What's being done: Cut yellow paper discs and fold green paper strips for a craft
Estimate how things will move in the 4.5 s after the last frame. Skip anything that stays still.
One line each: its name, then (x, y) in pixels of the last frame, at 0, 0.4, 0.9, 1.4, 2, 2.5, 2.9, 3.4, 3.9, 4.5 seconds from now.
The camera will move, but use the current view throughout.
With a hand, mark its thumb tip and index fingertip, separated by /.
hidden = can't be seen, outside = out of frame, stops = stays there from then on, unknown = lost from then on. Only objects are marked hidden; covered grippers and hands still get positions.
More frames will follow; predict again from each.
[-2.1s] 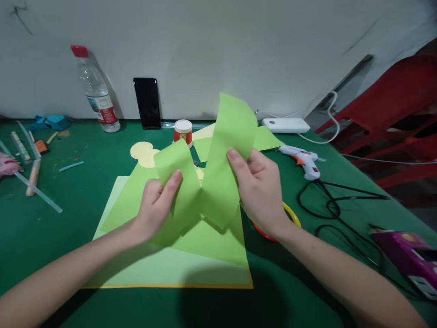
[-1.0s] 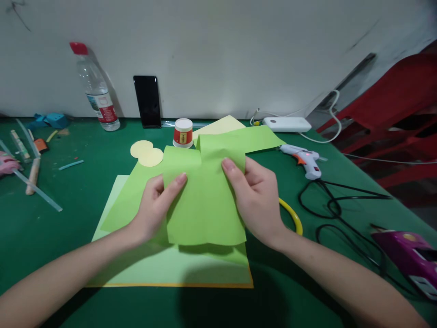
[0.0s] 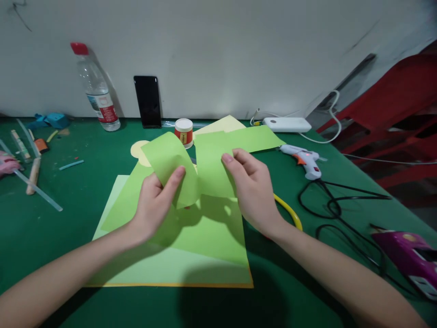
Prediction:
green paper strip: (172, 164) (165, 158) (153, 152) (165, 167) (170, 186) (209, 206) (187, 228) (141, 262) (138, 261) (135, 250)
wide green paper strip: (215, 162) (223, 158) (346, 75) (245, 136) stops
left hand: (187, 169)/(187, 188) (177, 162)/(167, 199) (160, 147)/(161, 164) (173, 156)/(172, 161) (174, 172)/(190, 186) (189, 247)/(190, 250) (193, 180)/(204, 164) (187, 196)/(200, 194) (210, 220)/(231, 204) (214, 214)/(219, 204)
right hand: (224, 153)/(234, 174) (235, 149)/(235, 164) (343, 90)/(355, 96) (204, 147)/(199, 152) (185, 200)/(172, 208) (219, 168)/(214, 161) (187, 209)/(185, 203) (213, 189)/(212, 172) (230, 210)/(223, 227) (239, 182)/(230, 173)

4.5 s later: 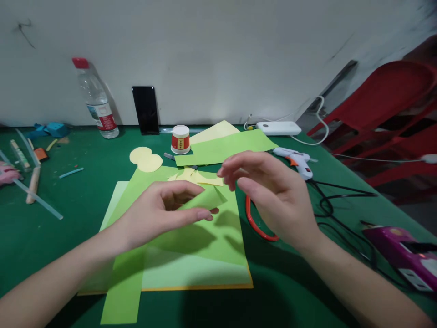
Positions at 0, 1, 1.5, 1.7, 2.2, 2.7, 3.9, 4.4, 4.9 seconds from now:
green paper strip: (140, 251) (168, 253) (161, 258) (161, 258) (158, 260) (155, 246) (146, 259) (148, 255) (153, 266)
left hand: (211, 215)/(216, 206) (207, 216)/(211, 218) (210, 218)/(206, 222) (209, 217)/(205, 223) (205, 219)/(206, 225) (200, 196)/(194, 207) (207, 232)/(198, 244) (207, 229)/(201, 238) (209, 229)/(198, 242)
right hand: (232, 185)/(223, 177) (217, 209)/(221, 216) (218, 209)/(221, 220) (217, 211)/(222, 223) (216, 212)/(219, 220) (209, 195)/(220, 201) (215, 215)/(233, 232) (213, 215)/(218, 231) (216, 216)/(226, 230)

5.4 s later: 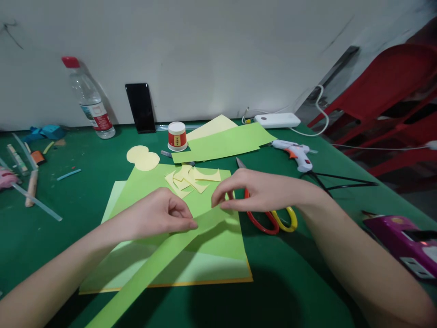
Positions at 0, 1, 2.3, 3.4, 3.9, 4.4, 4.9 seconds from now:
green paper strip: (158, 261) (171, 243) (190, 249) (227, 208) (214, 221) (188, 266) (190, 268)
left hand: (200, 228)/(187, 238) (196, 232)/(179, 239) (202, 243)/(187, 255) (186, 213)/(184, 223) (182, 195)/(173, 195) (181, 202)/(167, 229) (183, 209)/(172, 234)
right hand: (218, 209)/(218, 216) (221, 209)/(219, 215) (206, 236)/(217, 247) (234, 203)/(245, 211) (184, 211)/(192, 222) (174, 229)/(192, 231) (179, 231)/(190, 229)

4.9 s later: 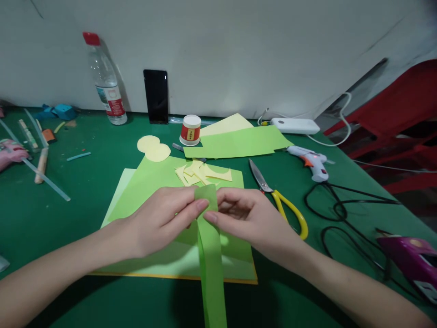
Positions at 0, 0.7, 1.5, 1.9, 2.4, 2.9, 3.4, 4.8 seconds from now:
green paper strip: (212, 262) (217, 258) (251, 255) (254, 267) (261, 269) (264, 271) (272, 240) (207, 182)
left hand: (205, 201)/(191, 226) (202, 194)/(188, 225) (204, 197)/(200, 216) (214, 218)/(208, 221) (217, 213)/(212, 220) (201, 227)/(198, 232) (193, 231)/(177, 238) (214, 207)/(199, 219)
right hand: (199, 223)/(211, 222) (200, 223)/(215, 221) (208, 222)/(216, 224) (212, 226)/(213, 233) (210, 229)/(218, 235) (205, 248)/(218, 247) (201, 243)/(217, 234) (207, 211)/(219, 226)

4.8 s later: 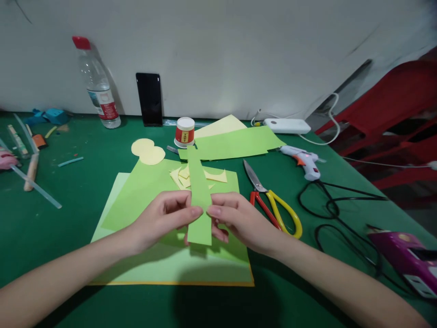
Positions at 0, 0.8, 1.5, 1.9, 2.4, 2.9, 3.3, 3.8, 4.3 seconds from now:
green paper strip: (199, 187) (215, 189) (226, 186) (219, 186) (228, 185) (239, 191) (217, 169) (255, 219) (268, 219)
left hand: (206, 212)/(192, 225) (205, 214)/(191, 234) (209, 217)/(194, 235) (207, 213)/(188, 233) (205, 215)/(192, 236) (209, 219)/(211, 215) (189, 208)/(193, 212) (197, 217)/(203, 219) (205, 221)/(209, 223)
right hand: (199, 216)/(211, 231) (203, 228)/(220, 242) (210, 215)/(226, 237) (204, 220)/(212, 237) (209, 211)/(199, 221) (209, 213)/(209, 234) (212, 221)/(214, 211) (214, 216)/(208, 221) (219, 218)/(214, 234)

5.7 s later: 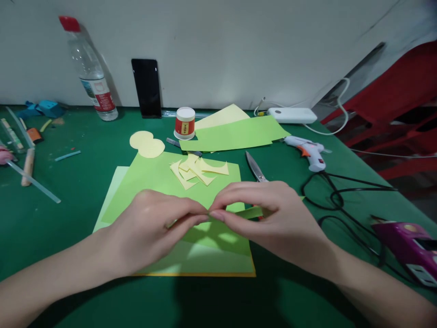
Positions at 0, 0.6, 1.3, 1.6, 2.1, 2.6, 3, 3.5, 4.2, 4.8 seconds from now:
green paper strip: (236, 215) (207, 200) (212, 237) (207, 238) (208, 240) (206, 245) (208, 236) (211, 240) (181, 257) (184, 274)
left hand: (205, 219)/(209, 222) (152, 172)/(151, 169) (153, 197)/(148, 200) (152, 196)/(150, 200) (149, 198)/(151, 188) (160, 228)/(173, 204) (163, 233)/(183, 217) (163, 234)/(185, 219) (156, 224)/(175, 205) (156, 227)/(174, 210)
right hand: (212, 211)/(212, 223) (223, 199)/(224, 208) (197, 216)/(192, 218) (192, 215)/(163, 209) (190, 217)/(165, 212) (186, 226)/(169, 220) (194, 220)/(183, 221) (191, 213)/(176, 209) (171, 201)/(175, 201) (177, 233)/(186, 236)

